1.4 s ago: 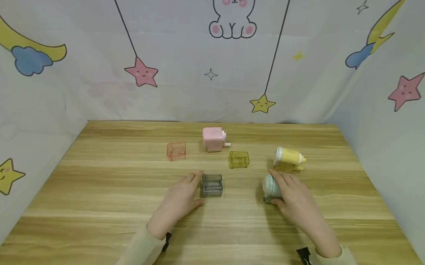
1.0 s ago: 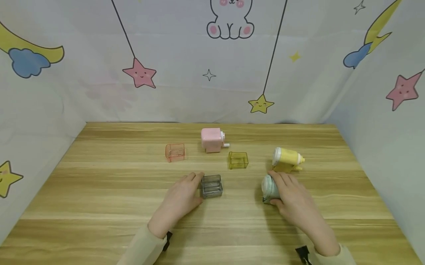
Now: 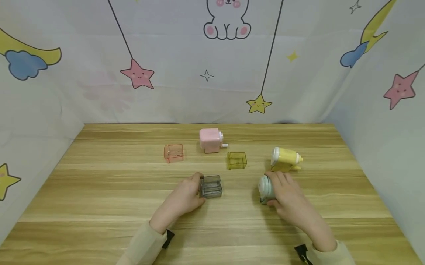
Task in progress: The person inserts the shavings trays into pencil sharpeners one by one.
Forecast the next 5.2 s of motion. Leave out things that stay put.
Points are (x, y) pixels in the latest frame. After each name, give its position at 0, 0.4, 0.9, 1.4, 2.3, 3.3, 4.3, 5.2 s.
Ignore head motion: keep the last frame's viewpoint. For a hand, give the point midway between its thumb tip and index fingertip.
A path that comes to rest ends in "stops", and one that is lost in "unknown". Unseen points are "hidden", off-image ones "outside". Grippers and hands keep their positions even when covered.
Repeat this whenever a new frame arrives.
clear gray shavings tray: (211, 187) (212, 187) (214, 187) (216, 187) (220, 186) (226, 187) (231, 189) (232, 189)
mint green pencil sharpener: (269, 189) (268, 189) (264, 189) (263, 189) (257, 189) (252, 189) stops
left hand: (201, 187) (202, 187) (203, 187) (205, 188) (209, 188) (214, 188) (219, 189) (219, 189)
right hand: (262, 186) (260, 186) (257, 187) (256, 187) (249, 187) (244, 188) stops

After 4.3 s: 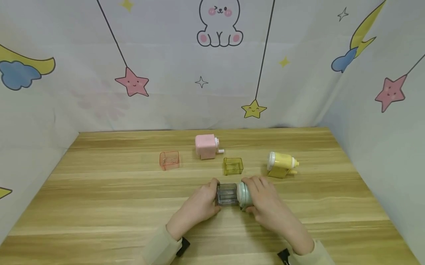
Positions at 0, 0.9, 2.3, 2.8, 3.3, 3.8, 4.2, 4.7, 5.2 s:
clear gray shavings tray: (227, 194) (228, 195) (231, 200) (233, 200) (234, 200) (235, 201) stops
left hand: (216, 195) (216, 195) (220, 199) (223, 199) (225, 199) (229, 199) (231, 198) (233, 198) (236, 198)

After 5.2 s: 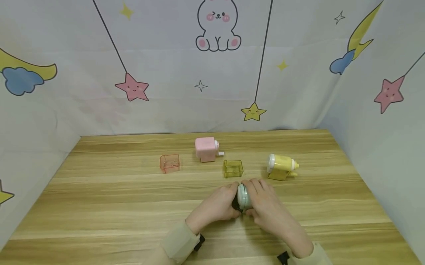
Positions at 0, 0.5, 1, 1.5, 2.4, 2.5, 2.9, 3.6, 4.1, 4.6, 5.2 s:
left hand: (236, 201) (237, 202) (238, 203) (239, 204) (232, 194) (230, 188) (229, 171) (229, 165) (232, 166) (233, 167) (226, 168)
right hand: (240, 196) (241, 197) (242, 198) (242, 200) (237, 196) (236, 191) (254, 169) (269, 158) (272, 157) (273, 162) (274, 164)

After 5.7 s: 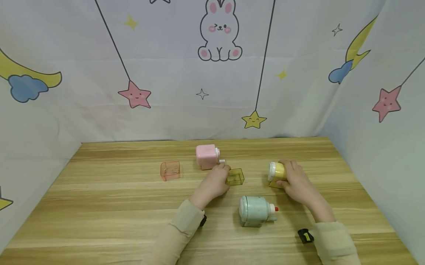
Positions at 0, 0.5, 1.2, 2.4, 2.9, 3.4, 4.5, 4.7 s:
clear yellow shavings tray: (235, 177) (236, 177) (239, 177) (242, 177) (243, 178) (245, 178) stops
yellow pencil sharpener: (279, 174) (279, 174) (278, 174) (273, 175) (271, 175) (269, 175) (265, 175) (265, 176)
left hand: (224, 177) (225, 178) (228, 178) (232, 178) (234, 178) (235, 178) stops
right hand: (273, 171) (273, 171) (272, 171) (267, 173) (264, 173) (263, 174) (258, 174) (258, 174)

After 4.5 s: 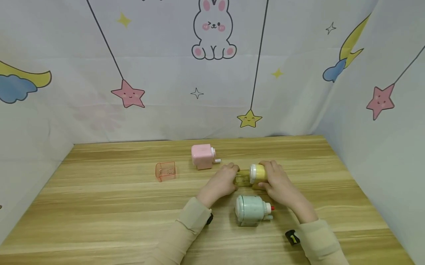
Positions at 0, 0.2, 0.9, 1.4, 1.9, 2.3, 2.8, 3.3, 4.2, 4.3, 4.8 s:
left hand: (234, 178) (234, 178) (237, 179) (239, 179) (241, 179) (241, 180) (242, 179) (244, 180) stops

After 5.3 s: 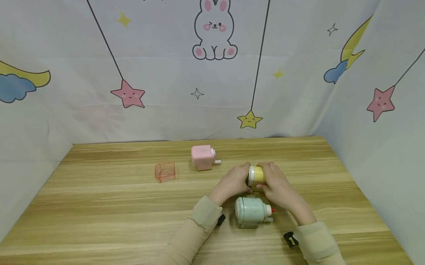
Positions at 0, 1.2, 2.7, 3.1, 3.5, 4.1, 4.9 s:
yellow pencil sharpener: (258, 176) (251, 185) stops
left hand: (248, 181) (248, 171) (199, 159) (191, 161) (179, 161) (173, 163) (171, 166)
right hand: (252, 175) (250, 173) (220, 162) (218, 164) (220, 162) (209, 157) (195, 156)

